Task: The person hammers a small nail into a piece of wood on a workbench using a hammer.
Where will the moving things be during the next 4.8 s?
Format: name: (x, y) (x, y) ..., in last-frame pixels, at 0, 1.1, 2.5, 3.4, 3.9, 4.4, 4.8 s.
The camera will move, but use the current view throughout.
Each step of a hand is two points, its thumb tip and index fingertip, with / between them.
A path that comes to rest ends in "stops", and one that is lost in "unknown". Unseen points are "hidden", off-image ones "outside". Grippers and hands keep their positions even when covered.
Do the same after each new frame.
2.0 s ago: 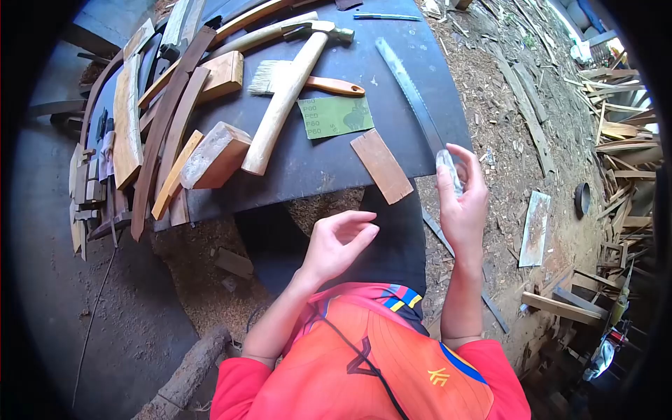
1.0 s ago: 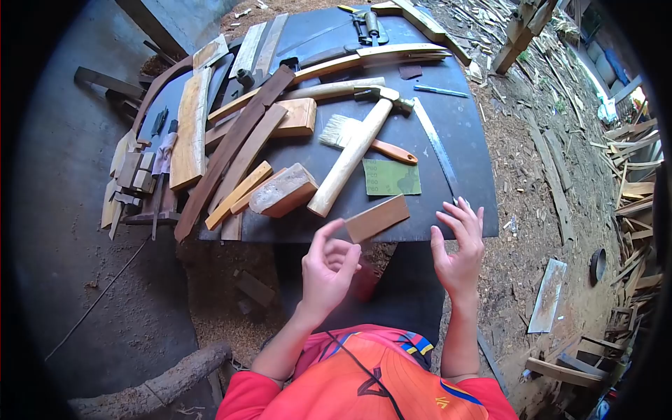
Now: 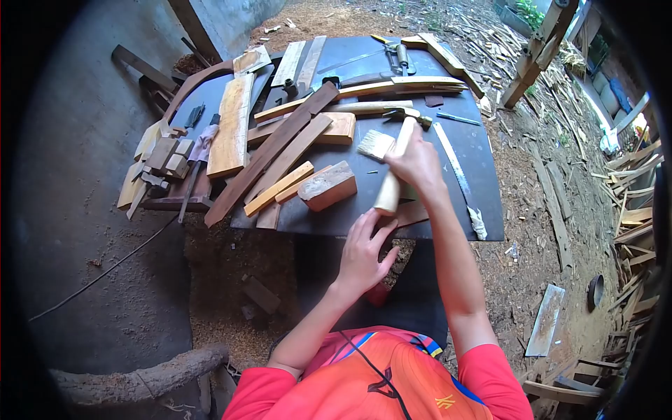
claw hammer with wooden handle: (400, 154) (459, 191) (466, 190) (473, 192) stops
small metal nail: (372, 171) hidden hidden hidden (385, 218) stops
left hand: (394, 249)/(394, 222) (381, 187)/(382, 185) (379, 214)/(382, 203) (375, 219)/(378, 213) stops
right hand: (389, 154)/(417, 131) (445, 212)/(445, 211) stops

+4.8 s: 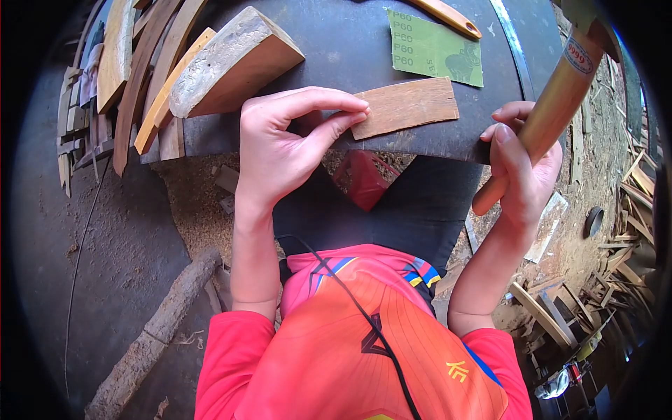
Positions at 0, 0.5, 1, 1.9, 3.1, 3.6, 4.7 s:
claw hammer with wooden handle: (555, 107) (554, 105) (554, 108) hidden (550, 108) (532, 160) (431, 216)

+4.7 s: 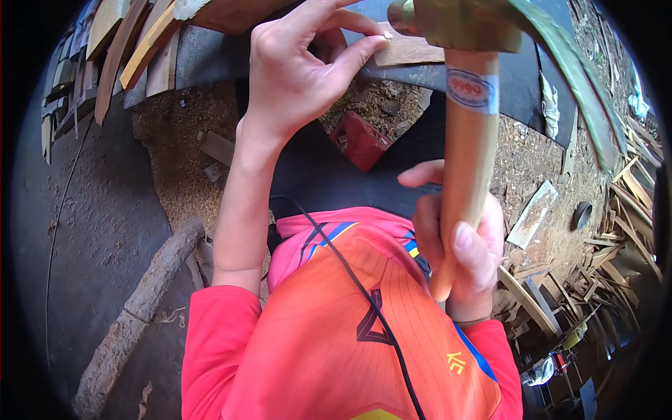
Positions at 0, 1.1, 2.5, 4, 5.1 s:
claw hammer with wooden handle: (469, 142) (461, 122) (451, 126) (447, 127) (492, 142)
left hand: (368, 40)/outside (373, 41)/(386, 30) (366, 39)/(378, 24) (370, 41)/(380, 26) (368, 42)/(377, 9)
right hand: (457, 226)/(406, 170) (461, 178)/(416, 151) (446, 175)/(409, 157) (440, 177)/(406, 155) (474, 228)/(421, 187)

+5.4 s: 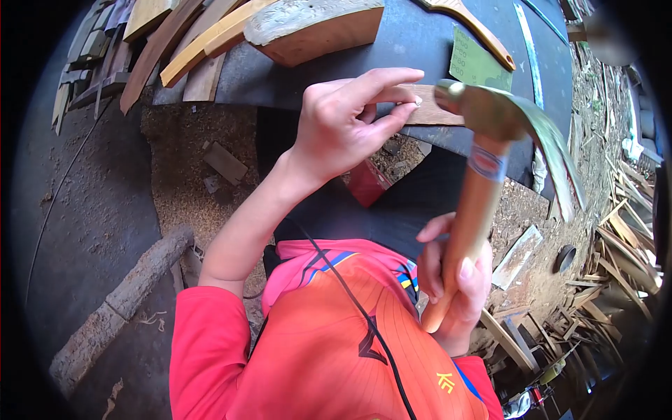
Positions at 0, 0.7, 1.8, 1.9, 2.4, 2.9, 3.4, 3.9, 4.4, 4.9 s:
claw hammer with wooden handle: (479, 194) (457, 189) (449, 178) (449, 178) (447, 177) (481, 177) (496, 134) (489, 129) (489, 112) (480, 104)
small metal nail: (418, 101) hidden (415, 91) (415, 89) (421, 79) (410, 97) hidden hidden hidden hidden
left hand: (404, 105)/(419, 74) (406, 103)/(418, 72) (402, 93)/(412, 79) (402, 90)/(411, 76) (405, 79)/(417, 65) (403, 126)/(406, 77) (406, 129)/(407, 88) (411, 135)/(400, 91) (380, 133)/(399, 94) (381, 134)/(395, 102)
right hand: (466, 264)/(421, 230) (454, 241)/(414, 229) (442, 220)/(415, 212) (442, 219)/(416, 211) (441, 217)/(414, 215) (452, 226)/(468, 200) (505, 193)/(527, 161) (513, 182)/(524, 149) (519, 174)/(528, 134) (523, 166)/(529, 122)

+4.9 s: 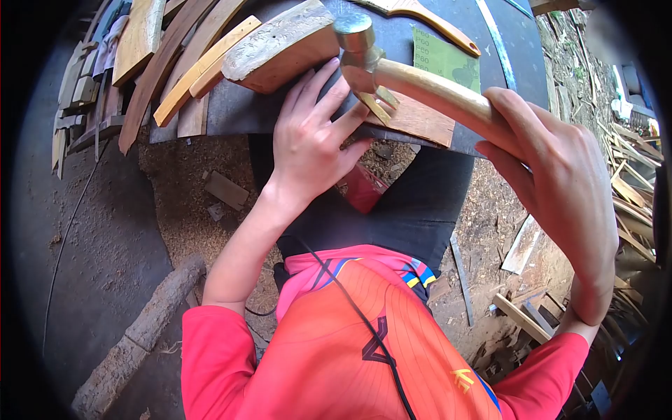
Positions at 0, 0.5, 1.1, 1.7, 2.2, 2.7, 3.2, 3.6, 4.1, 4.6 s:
claw hammer with wooden handle: (441, 97) (466, 111) (482, 111) (492, 122) (483, 160) (488, 128) (484, 117) stops
small flat rectangular wood piece: (412, 117) (410, 119) (415, 119) (432, 122) (432, 122) (418, 115) (413, 115) (410, 116) stops
small metal nail: hidden hidden hidden (409, 104) (370, 96) (380, 94) (381, 98) (382, 99) stops
left hand: (361, 142)/(368, 110) (358, 136)/(374, 98) (385, 108)/(395, 76) (403, 112)/(398, 112) (374, 107)/(374, 89) (372, 99)/(379, 84) (372, 102)/(378, 90) (374, 102)/(379, 90) (373, 101)/(378, 91) (377, 104)/(385, 94)
right hand: (494, 147)/(490, 103) (517, 152)/(510, 112) (513, 158)/(520, 125) (499, 173)/(511, 144) (449, 187)/(455, 162) (465, 159)/(474, 126) (461, 151)/(469, 121) (461, 152)/(471, 117) (459, 152)/(469, 117) (458, 154)/(465, 121)

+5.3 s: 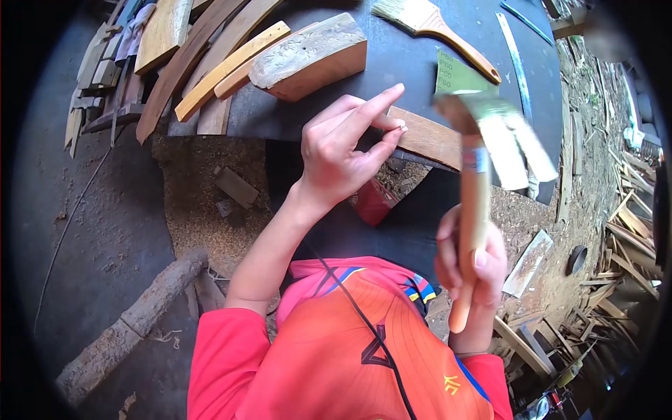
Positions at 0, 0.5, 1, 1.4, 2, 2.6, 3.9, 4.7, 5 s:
claw hammer with wooden handle: (475, 199) (470, 213) (453, 207) (480, 215) (459, 210) (441, 201) (457, 145) (483, 138) (494, 140)
left hand: (391, 127)/(401, 86) (389, 129)/(385, 71) (391, 126)/(388, 70) (391, 128)/(386, 71) (391, 130)/(407, 109) (401, 117)/(406, 109) (409, 166)/(393, 118) (401, 151)/(393, 113) (405, 129)/(409, 116)
right hand: (480, 251)/(436, 229) (476, 260)/(430, 256) (470, 243)/(432, 247) (484, 261)/(441, 259) (464, 227)/(436, 233) (431, 231)/(416, 211) (492, 194)/(503, 168) (506, 177)/(518, 161) (497, 184)/(514, 165)

